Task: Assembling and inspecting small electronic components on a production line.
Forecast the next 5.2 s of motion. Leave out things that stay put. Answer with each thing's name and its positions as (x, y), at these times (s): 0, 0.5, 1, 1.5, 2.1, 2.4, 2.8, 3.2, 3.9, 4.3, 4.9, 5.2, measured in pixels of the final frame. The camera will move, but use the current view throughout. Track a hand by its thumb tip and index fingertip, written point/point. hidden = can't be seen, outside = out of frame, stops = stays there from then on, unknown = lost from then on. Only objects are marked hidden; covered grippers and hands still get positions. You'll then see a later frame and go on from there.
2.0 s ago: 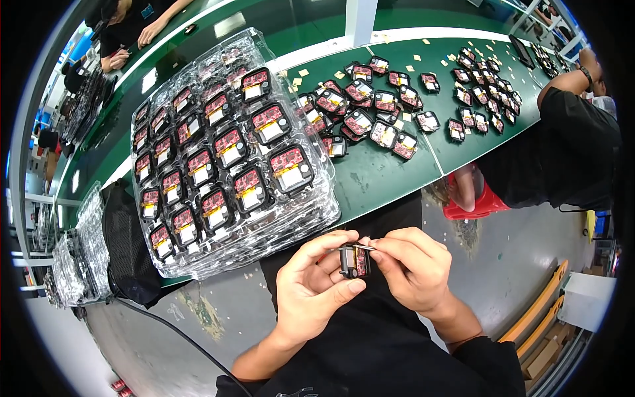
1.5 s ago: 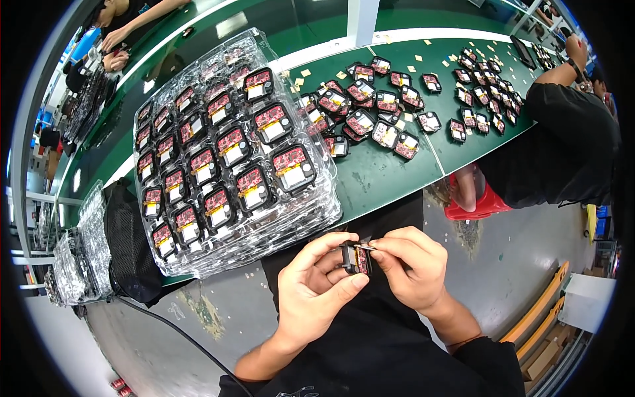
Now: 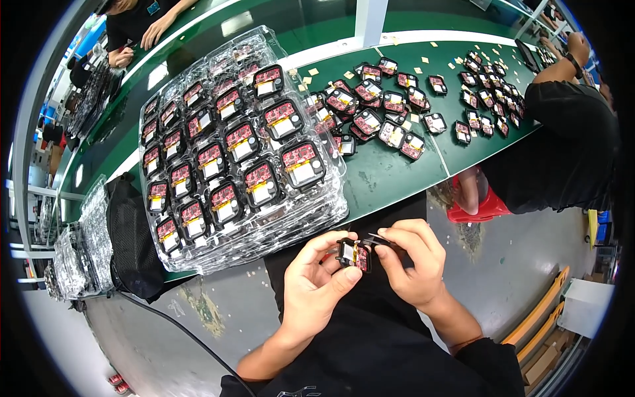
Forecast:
metal tweezers: (379, 240) (369, 247) (366, 246) (364, 249) (365, 249) (367, 250) (367, 250) (360, 253) (420, 179) (422, 188) (415, 296) (401, 268)
black casing with red circuit board: (355, 255) (356, 257) (352, 257) (351, 258) (352, 259) (353, 259) (355, 261) (347, 265) (157, 110) (175, 96) (169, 91) (169, 91)
black casing with red circuit board: (412, 146) (412, 146) (412, 146) (412, 146) (412, 146) (412, 146) (412, 146) (412, 146) (414, 170) (417, 180) (384, 276) (355, 268)
left hand: (359, 271)/(345, 231) (363, 273)/(348, 232) (361, 274)/(344, 233) (359, 276)/(344, 237) (362, 277)/(344, 237) (362, 279)/(345, 237) (363, 280)/(347, 239) (355, 286)/(336, 244) (168, 110)/(154, 106) (185, 89)/(178, 88) (376, 313)/(363, 239) (355, 297)/(345, 241)
right hand: (377, 245)/(382, 232) (378, 249)/(383, 244) (372, 252)/(377, 243) (373, 254)/(376, 246) (374, 254)/(377, 246) (375, 254)/(381, 246) (373, 256)/(378, 248) (374, 251)/(376, 241) (408, 179)/(421, 172) (409, 188)/(423, 182) (370, 316)/(407, 267) (360, 326)/(383, 246)

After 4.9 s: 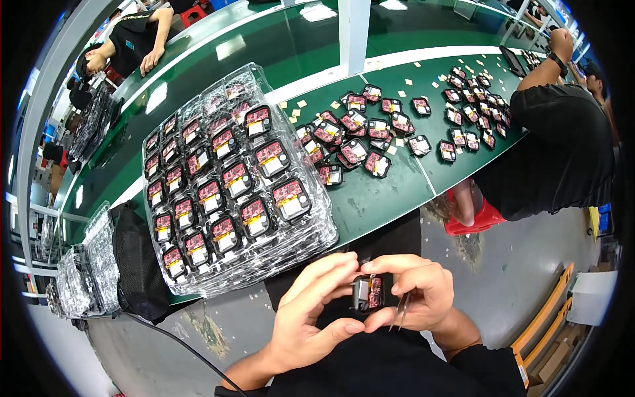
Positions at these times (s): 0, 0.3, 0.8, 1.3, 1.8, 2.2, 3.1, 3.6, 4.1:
metal tweezers: (401, 311) (387, 286) (353, 274) (356, 277) (352, 277) (352, 277) (353, 276) (348, 279) (357, 270)
black casing with red circuit board: (368, 294) (343, 287) (335, 284) (337, 289) (338, 286) (338, 287) (338, 286) (333, 289) (330, 292)
left hand: (365, 327)/(350, 261) (346, 313)/(336, 263) (339, 309)/(326, 264) (343, 311)/(329, 266) (343, 306)/(327, 264) (340, 307)/(329, 266) (342, 303)/(329, 263) (336, 307)/(323, 267) (312, 296)/(324, 264)
right hand: (361, 330)/(392, 284) (353, 339)/(369, 267) (367, 278)/(365, 268) (365, 281)/(364, 270) (358, 280)/(362, 274) (359, 281)/(363, 275) (362, 281)/(364, 272) (360, 287)/(357, 276) (367, 278)/(369, 267)

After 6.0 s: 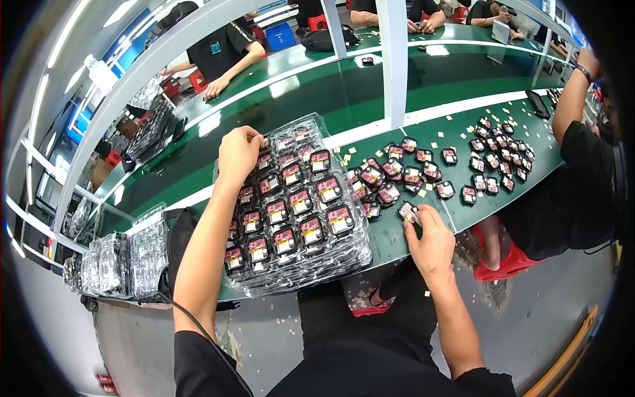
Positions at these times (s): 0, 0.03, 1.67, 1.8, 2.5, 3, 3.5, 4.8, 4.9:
metal tweezers: (418, 222) (418, 222) (419, 295) (405, 269) (380, 295) (381, 296) (377, 297) (387, 228) (387, 227)
black casing with red circuit board: (408, 211) (408, 211) (365, 306) (362, 299) (364, 299) (364, 300) (362, 300) (276, 135) (280, 133)
left hand: (259, 136)/(256, 136) (260, 139)/(256, 139) (350, 308)/(379, 296) (354, 313)/(365, 281) (368, 315)/(357, 283) (370, 318)/(357, 286) (368, 318)/(355, 286) (283, 137)/(275, 128) (284, 134)/(276, 126)
right hand: (409, 224)/(418, 217) (409, 224)/(418, 217) (387, 301)/(389, 290) (396, 283)/(398, 257) (389, 301)/(392, 292) (387, 301)/(390, 293) (386, 302)/(388, 293) (384, 229)/(387, 220) (384, 229)/(387, 221)

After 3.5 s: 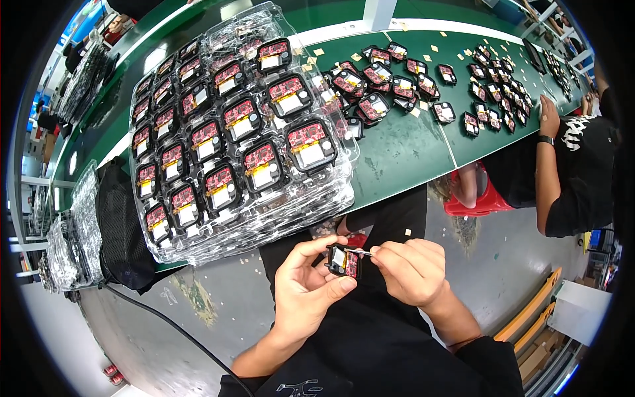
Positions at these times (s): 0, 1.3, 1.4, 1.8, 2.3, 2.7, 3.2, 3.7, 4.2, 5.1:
metal tweezers: (362, 252) (367, 154) (367, 153) (368, 161) (406, 170) (433, 313) (402, 295) (377, 239) stops
black casing with red circuit board: (344, 262) (210, 36) (217, 34) stops
black casing with red circuit board: (353, 128) (353, 128) (353, 128) (362, 138) (396, 148) (432, 262) (374, 274) (362, 248) (367, 249) (368, 254)
left hand: (354, 285)/(333, 240) (218, 34)/(208, 25) (221, 33)/(211, 24) (226, 32)/(222, 27) (227, 37)/(247, 14) (352, 260)/(376, 236) (334, 247)/(375, 246) (348, 263)/(348, 218) (359, 271)/(352, 223) (364, 271)/(354, 226)
right hand: (374, 257)/(377, 248) (363, 156)/(367, 144) (363, 156)/(368, 145) (361, 159)/(367, 146) (394, 168)/(401, 157) (401, 267)/(415, 273) (391, 261)/(381, 253) (384, 252)/(392, 234) (385, 249)/(393, 239) (384, 249)/(394, 239)

